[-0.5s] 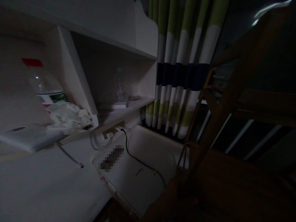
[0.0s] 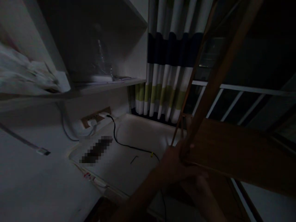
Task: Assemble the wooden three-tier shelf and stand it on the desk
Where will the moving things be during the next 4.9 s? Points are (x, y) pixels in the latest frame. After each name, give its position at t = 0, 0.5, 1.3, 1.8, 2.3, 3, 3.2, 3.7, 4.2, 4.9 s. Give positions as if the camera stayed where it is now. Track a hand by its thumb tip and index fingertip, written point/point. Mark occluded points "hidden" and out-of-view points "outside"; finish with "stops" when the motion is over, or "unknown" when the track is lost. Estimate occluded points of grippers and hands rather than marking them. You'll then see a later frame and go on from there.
wooden three-tier shelf: (236, 151) (240, 183) (252, 182) (257, 184) (263, 200) (262, 205) (258, 205) (257, 195) (256, 186) (254, 180)
left hand: (206, 173)/(193, 146) (205, 162)/(193, 146) (205, 160)/(195, 143) (209, 168)/(196, 150) (199, 178)/(181, 146) (197, 187)/(181, 154) (199, 195)/(182, 159) (194, 190)/(180, 156) (195, 186)/(181, 149) (182, 181)/(160, 147)

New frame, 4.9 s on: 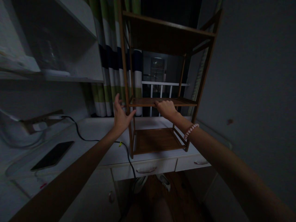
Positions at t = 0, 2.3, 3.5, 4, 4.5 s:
wooden three-tier shelf: (162, 102) (161, 103) (168, 108) (168, 108) (167, 104)
left hand: (136, 111)/(121, 94) (144, 105)/(141, 100) unknown
right hand: (155, 106)/(156, 105) (157, 103)/(155, 101) (207, 110)/(202, 106) (208, 111)/(215, 112) (209, 102)/(202, 99)

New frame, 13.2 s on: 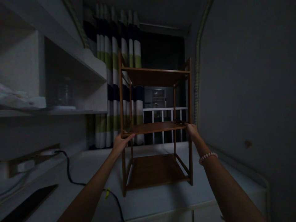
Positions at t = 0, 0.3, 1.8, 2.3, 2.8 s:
left hand: (135, 135)/(128, 136) (135, 134)/(130, 137) (132, 129)/(133, 128) stops

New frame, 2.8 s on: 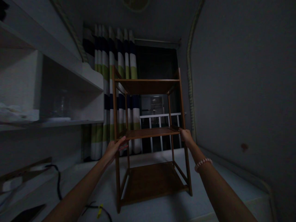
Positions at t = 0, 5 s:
left hand: (126, 138)/(126, 137) (134, 137)/(129, 141)
right hand: (179, 129)/(181, 133) (186, 146)/(185, 147)

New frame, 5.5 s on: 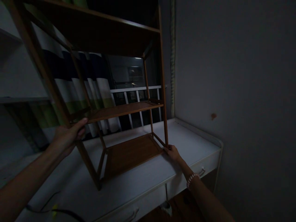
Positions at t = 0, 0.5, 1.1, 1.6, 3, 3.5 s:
left hand: (90, 120)/(81, 128) (90, 120)/(83, 125) (86, 122)/(78, 125) (87, 121)/(80, 127) (85, 119)/(78, 125) (84, 119)/(79, 125)
right hand: (164, 148)/(164, 149) (164, 148)/(164, 150) (163, 151)/(164, 152) (164, 150)/(165, 150) (164, 152)/(165, 155) (164, 152)/(164, 154)

